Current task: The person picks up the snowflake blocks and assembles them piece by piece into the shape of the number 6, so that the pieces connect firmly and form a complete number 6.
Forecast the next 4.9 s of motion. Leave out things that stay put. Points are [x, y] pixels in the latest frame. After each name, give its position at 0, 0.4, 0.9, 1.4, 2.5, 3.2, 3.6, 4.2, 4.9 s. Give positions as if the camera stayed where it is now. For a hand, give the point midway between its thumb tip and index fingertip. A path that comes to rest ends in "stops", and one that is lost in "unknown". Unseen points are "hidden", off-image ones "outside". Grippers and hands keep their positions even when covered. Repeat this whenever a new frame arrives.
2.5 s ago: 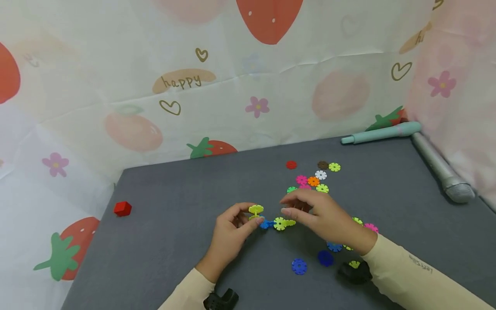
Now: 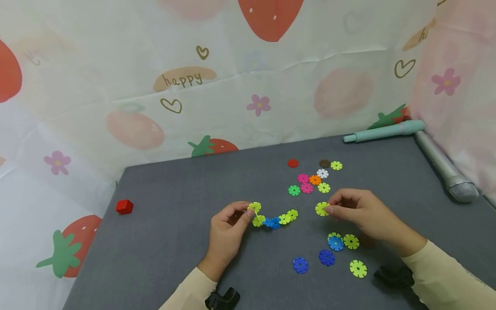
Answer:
yellow and blue snowflake block chain: [271, 222] [272, 224] [272, 226] [272, 226] [271, 217] [270, 214] [272, 211] [273, 213] [275, 226]
yellow snowflake block: [322, 208] [299, 209] [279, 207] [274, 210] [255, 206] [248, 206] [246, 207] [250, 208] [260, 213]
light blue snowflake block: [336, 244] [336, 244] [336, 244] [336, 244] [336, 244] [336, 244] [336, 244] [338, 238] [322, 221]
left hand: [251, 205] [255, 209] [259, 212] [261, 215] [257, 205] [250, 203] [248, 203] [251, 205] [259, 210]
right hand: [319, 207] [299, 207] [280, 205] [275, 207] [293, 194] [328, 192] [330, 207] [328, 234] [317, 217]

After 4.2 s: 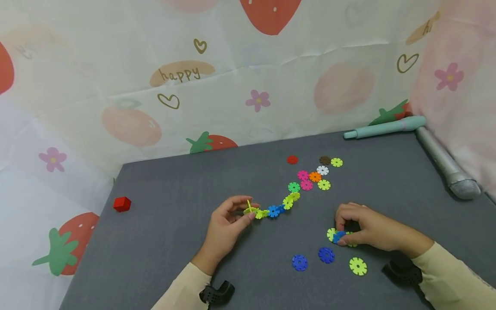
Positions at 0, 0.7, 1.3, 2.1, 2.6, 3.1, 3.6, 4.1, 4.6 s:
yellow and blue snowflake block chain: [273, 211] [275, 224] [277, 227] [277, 227] [280, 230] [281, 228] [278, 225] stops
yellow snowflake block: [249, 206] [259, 211] [267, 216] [266, 216] [266, 221] [264, 217] [259, 213] [254, 213] [251, 213]
light blue snowflake block: [339, 237] [322, 220] [283, 215] [274, 210] [272, 213] [270, 210] [261, 205] [253, 206] [250, 204]
left hand: [250, 203] [258, 207] [264, 213] [265, 212] [266, 213] [266, 209] [261, 206] [254, 204] [249, 201]
right hand: [328, 232] [317, 215] [284, 212] [276, 210] [274, 212] [271, 211] [283, 209] [318, 192] [330, 194]

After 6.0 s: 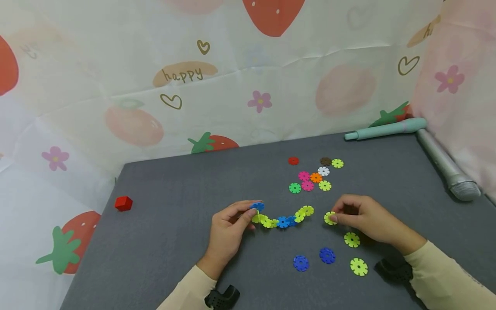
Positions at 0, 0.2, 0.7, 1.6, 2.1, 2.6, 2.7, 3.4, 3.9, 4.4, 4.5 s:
light blue snowflake block: [257, 207] [260, 207] [267, 212] [272, 216] [271, 217] [256, 211] [253, 211] [249, 212] stops
yellow snowflake block: [331, 218] [327, 214] [313, 212] [283, 210] [280, 212] [265, 207] [261, 206] [253, 206] stops
left hand: [254, 204] [256, 206] [261, 211] [266, 214] [267, 214] [255, 208] [254, 206] stops
right hand: [324, 213] [321, 211] [309, 212] [283, 209] [280, 212] [285, 206] [293, 203] [342, 185] [343, 204] [340, 228] [340, 230]

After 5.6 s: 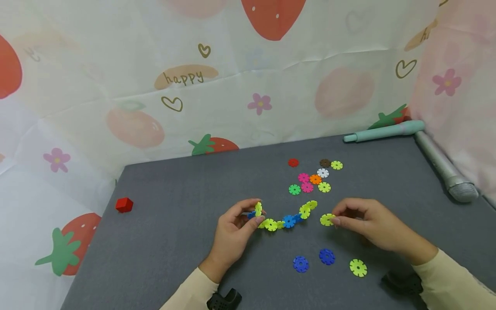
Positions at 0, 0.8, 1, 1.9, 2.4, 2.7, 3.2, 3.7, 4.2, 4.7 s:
yellow and blue snowflake block chain: [280, 224] [276, 236] [276, 237] [276, 237] [277, 234] [271, 224] [270, 216] stops
light blue snowflake block: [252, 214] [255, 220] [256, 221] [256, 221] [256, 218] [244, 211] stops
yellow snowflake block: [258, 209] [265, 215] [267, 215] [267, 218] [266, 215] [253, 207] [243, 204] [239, 207] stops
yellow snowflake block: [328, 220] [286, 210] [281, 209] [276, 212] [274, 209] [259, 201] [244, 196] [239, 198] stops
left hand: [258, 206] [265, 211] [265, 212] [267, 213] [266, 209] [253, 203] [243, 200] [239, 198] stops
right hand: [325, 216] [286, 210] [282, 210] [277, 213] [275, 209] [291, 195] [319, 188] [334, 191] [314, 223] [320, 247]

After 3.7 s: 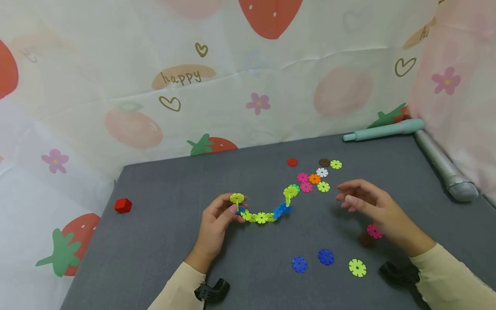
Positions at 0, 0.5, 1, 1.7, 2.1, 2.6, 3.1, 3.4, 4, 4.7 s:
yellow snowflake block: [237, 207] [236, 207] [237, 207] [243, 209] [252, 214] hidden hidden hidden hidden hidden
yellow snowflake block: [237, 198] [235, 199] [236, 199] [244, 201] [253, 205] [259, 209] [259, 211] [259, 211] [260, 212] [251, 213]
dark blue snowflake block: [326, 257] [326, 257] [327, 255] [311, 220] [293, 209] [274, 203] [271, 207] [272, 207] [271, 210] [260, 208]
left hand: [237, 198] [234, 196] [235, 196] [242, 200] [250, 205] [254, 208] stops
right hand: [332, 190] [313, 223] [319, 247] [309, 218] [294, 208] [276, 203] [273, 205] [274, 206] [274, 208] [276, 199]

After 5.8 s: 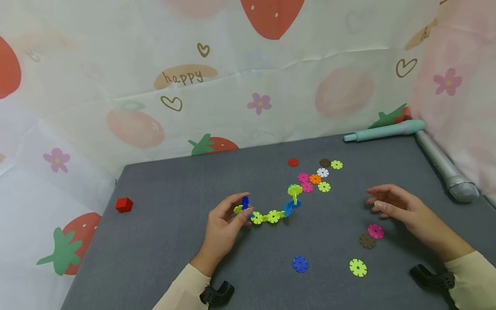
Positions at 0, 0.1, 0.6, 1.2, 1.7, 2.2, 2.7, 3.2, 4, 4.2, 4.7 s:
yellow snowflake block: [238, 208] [238, 208] [237, 208] [239, 211] [244, 212] [246, 214] [247, 216] [249, 216] [248, 215] [239, 212] [236, 210]
dark blue snowflake block: [245, 203] [245, 202] [243, 202] [246, 204] [251, 206] [254, 209] [257, 211] [258, 211] [256, 210] [248, 206] [240, 203]
pink snowflake block: [375, 232] [375, 232] [375, 231] [366, 220] [334, 215] [284, 215] [270, 208] [266, 207] [262, 206] [250, 200] [240, 197]
left hand: [248, 201] [247, 200] [246, 200] [248, 201] [253, 204] [256, 206] [258, 207] [259, 208] [257, 206] [251, 201] [243, 196]
right hand: [361, 194] [361, 198] [364, 223] [354, 216] [328, 214] [286, 215] [274, 208] [269, 208] [264, 205] [270, 193] [301, 188]

